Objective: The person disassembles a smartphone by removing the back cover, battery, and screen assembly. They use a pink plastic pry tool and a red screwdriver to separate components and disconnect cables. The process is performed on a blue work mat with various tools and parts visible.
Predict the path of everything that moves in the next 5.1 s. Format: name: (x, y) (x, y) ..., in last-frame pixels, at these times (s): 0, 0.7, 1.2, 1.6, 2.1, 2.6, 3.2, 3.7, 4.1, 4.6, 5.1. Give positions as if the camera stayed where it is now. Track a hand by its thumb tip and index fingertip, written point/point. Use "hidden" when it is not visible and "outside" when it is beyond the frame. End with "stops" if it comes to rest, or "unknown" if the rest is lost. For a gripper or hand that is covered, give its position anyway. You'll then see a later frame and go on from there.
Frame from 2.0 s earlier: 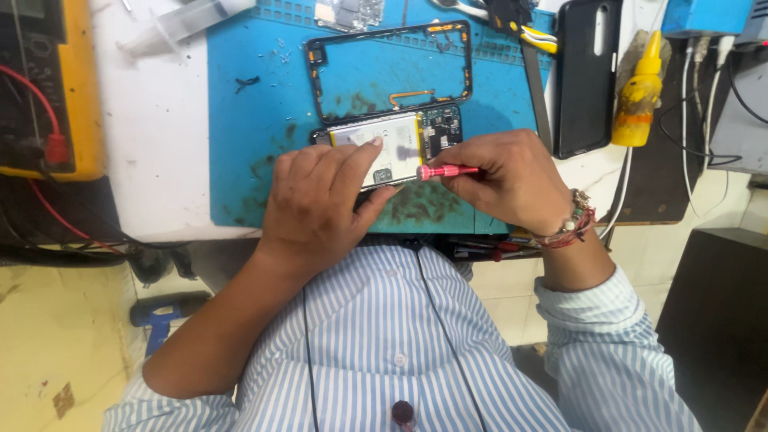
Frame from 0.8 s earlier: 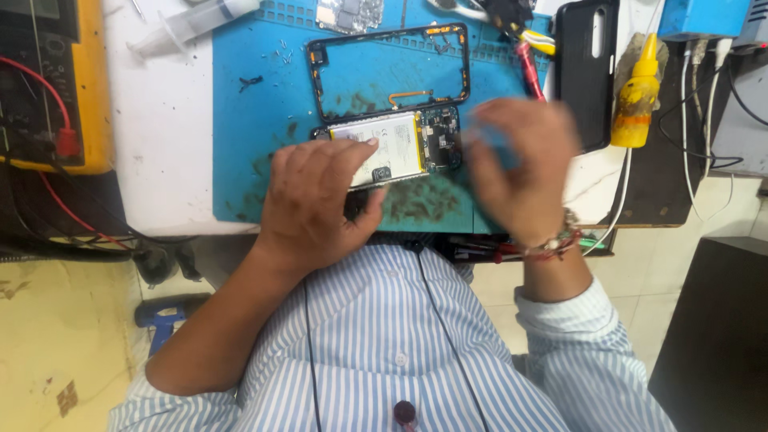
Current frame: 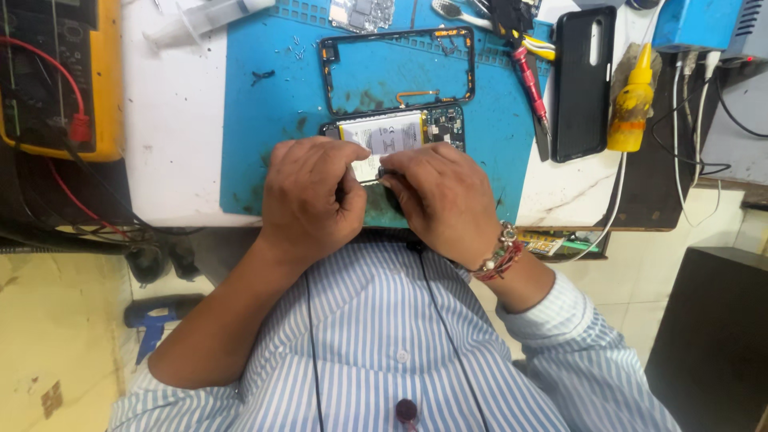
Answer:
left hand: (346, 177)/(358, 157) (349, 177)/(362, 157) (351, 177)/(364, 157) (350, 179)/(362, 159) (343, 174)/(355, 148) (329, 168)/(323, 115) (344, 179)/(359, 132) (375, 200)/(369, 140) (378, 191)/(366, 141) (377, 191)/(368, 141) (378, 190)/(370, 146)
right hand: (386, 182)/(388, 167) (387, 181)/(396, 167) (396, 174)/(398, 157) (394, 185)/(390, 168) (398, 187)/(378, 140) (381, 181)/(380, 166) (394, 176)/(394, 159) (397, 173)/(395, 158) (399, 184)/(397, 166) (397, 182)/(390, 168) (397, 189)/(402, 164)

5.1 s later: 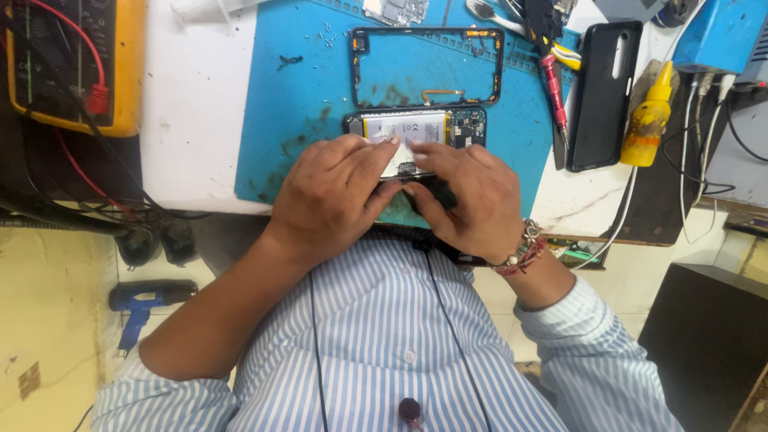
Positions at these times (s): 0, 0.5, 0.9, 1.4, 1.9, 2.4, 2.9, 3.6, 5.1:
opened smartphone: (415, 143) (417, 141) (412, 143) (414, 143) (412, 144) (412, 144) (414, 142) (411, 159) (408, 149)
left hand: (396, 186)/(394, 141) (392, 184)/(392, 158) (394, 184)/(398, 170) (400, 182)/(396, 173) (396, 182)/(395, 176) (399, 183)/(396, 175) (370, 199)/(367, 151) (363, 203)/(368, 153) (384, 170)/(389, 67)
right hand: (416, 186)/(424, 161) (421, 201)/(435, 212) (416, 181)/(419, 157) (424, 184)/(426, 184) (432, 191)/(432, 182) (431, 190)/(426, 175) (392, 192)/(398, 155) (389, 207)/(390, 193) (428, 206)/(429, 192)

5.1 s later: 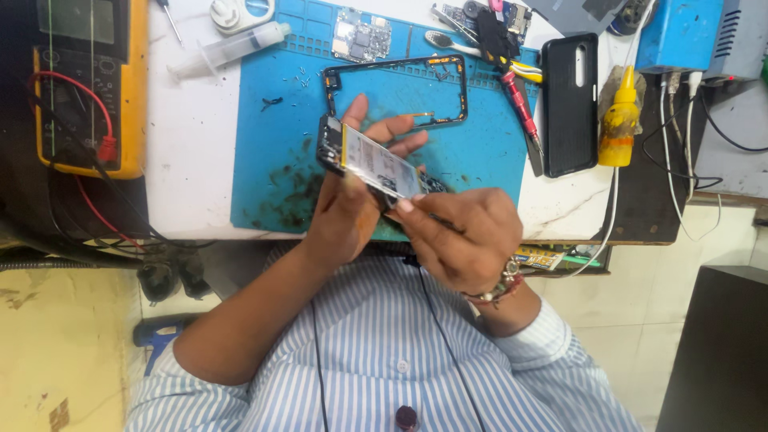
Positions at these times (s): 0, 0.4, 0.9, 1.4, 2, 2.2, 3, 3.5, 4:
opened smartphone: (380, 167) (372, 159) (380, 184) (376, 186) (374, 185) (372, 186) (381, 189) (379, 187) (371, 185)
white phone battery: (379, 166) (369, 160) (379, 182) (375, 183) (373, 183) (370, 183) (381, 185) (383, 186) (372, 185)
left hand: (355, 187)/(362, 97) (365, 185)/(369, 108) (382, 230)/(368, 223) (373, 226)/(357, 223) (371, 224)/(358, 225) (368, 228)/(356, 227) (374, 219)/(401, 191) (351, 229)/(373, 146) (342, 225)/(364, 146)
right hand: (407, 218)/(403, 204) (385, 222)/(378, 209) (379, 231)/(391, 216) (373, 222)/(384, 217) (375, 218)/(386, 216) (371, 223)/(390, 208) (394, 217)/(410, 196) (389, 216)/(397, 201) (385, 218)/(397, 201)

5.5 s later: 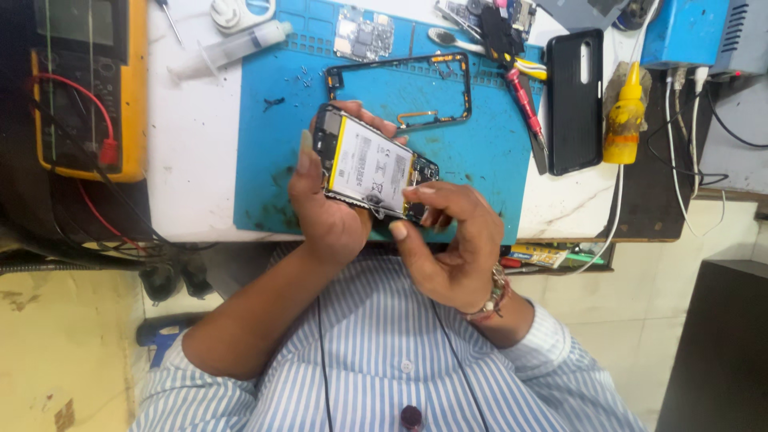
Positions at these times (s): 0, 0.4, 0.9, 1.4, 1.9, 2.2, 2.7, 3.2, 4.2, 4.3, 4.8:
opened smartphone: (374, 166) (378, 154) (394, 160) (390, 165) (396, 167) (398, 171) (407, 172) (412, 210) (412, 255) (408, 255) (379, 219)
white phone battery: (371, 166) (372, 153) (392, 157) (390, 166) (397, 167) (401, 172) (412, 175) (427, 199) (425, 244) (425, 238) (443, 212)
left hand: (300, 143)/(352, 112) (280, 138)/(357, 92) (316, 140)/(378, 103) (353, 146)/(374, 109) (362, 198)/(388, 103) (367, 196)/(399, 107) (390, 170)/(429, 126) (406, 215)/(438, 191) (415, 264)/(456, 200) (412, 259)/(452, 195) (388, 184)/(410, 161)
right hand: (399, 217)/(420, 190) (391, 220)/(386, 204) (379, 207)/(391, 181) (381, 220)/(394, 235) (396, 237)/(422, 131) (389, 226)/(430, 122) (386, 227)/(444, 144) (401, 260)/(424, 254) (404, 286)/(432, 290) (407, 286)/(428, 289) (457, 214)/(461, 181)

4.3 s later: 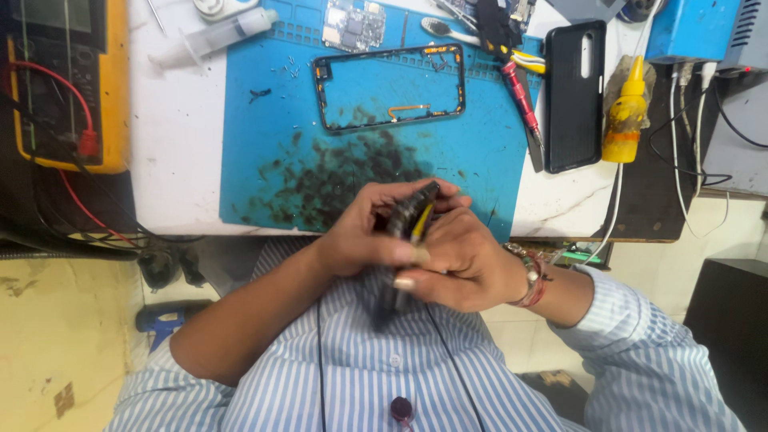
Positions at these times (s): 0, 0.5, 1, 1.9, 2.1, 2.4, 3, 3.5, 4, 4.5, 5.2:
opened smartphone: (404, 252) (377, 215) (387, 240) (425, 148) (422, 192) (415, 156) (423, 161) (398, 144) (401, 138) (400, 119) (277, 59)
white phone battery: (419, 234) (440, 209) (482, 239) (480, 192) (480, 179) (479, 159) stops
clear plastic battery film: hidden hidden hidden hidden hidden hidden (426, 182) (398, 162) (397, 162) (397, 213) (361, 314)
left hand: (408, 255)/(451, 192) (386, 181)/(409, 158) (385, 185)/(409, 175) (240, 115)/(374, 111) (346, 133)/(453, 187) (370, 137)/(435, 135) (385, 140)/(437, 158) (354, 123)/(419, 125) (350, 114)/(413, 106) (340, 77)/(439, 97) (191, 23)/(316, 22)
right hand: (403, 283)/(424, 286) (456, 211)/(460, 179) (491, 223)/(479, 208) (494, 156)/(481, 135) (472, 171)/(462, 170) (450, 156)/(468, 155) (435, 191)/(452, 188) (413, 193)/(426, 180) (406, 173)/(405, 152) (413, 248)/(400, 238) (440, 291)/(438, 286)

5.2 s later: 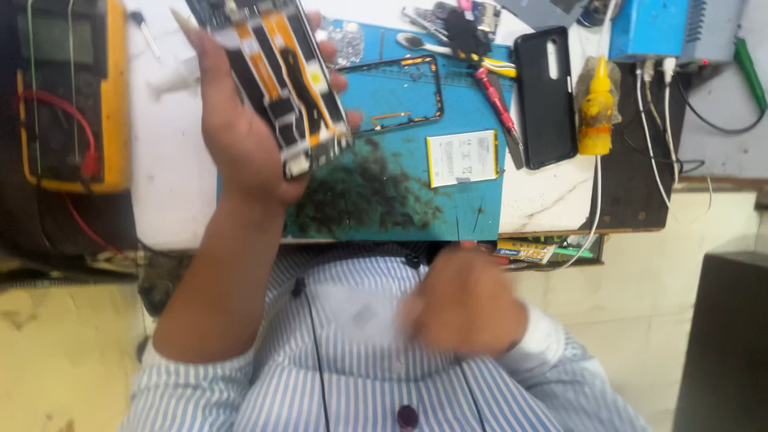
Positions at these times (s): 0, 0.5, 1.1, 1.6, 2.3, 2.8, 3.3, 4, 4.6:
opened smartphone: (277, 74) (376, 147) (394, 142) (393, 145) (403, 155) (411, 160) (410, 156) (366, 126) (392, 128)
clear plastic battery film: (360, 317) (609, 54) (557, 41) stops
left hand: (199, 43)/(312, 41) (325, 117)/(403, 114) (349, 139)/(414, 131) (357, 152)/(407, 149) (369, 155)/(420, 159) (373, 167)/(422, 177) (369, 156)/(409, 155) (310, 112)/(396, 95) (308, 88)/(393, 90)
right hand: (436, 293)/(434, 289) (657, 50)/(656, 55) (472, 134)/(467, 115) (422, 153)/(405, 128) (433, 149)/(416, 137) (434, 165)/(425, 163) (405, 151)/(416, 132) (395, 219)/(400, 212) (419, 180)/(407, 157)

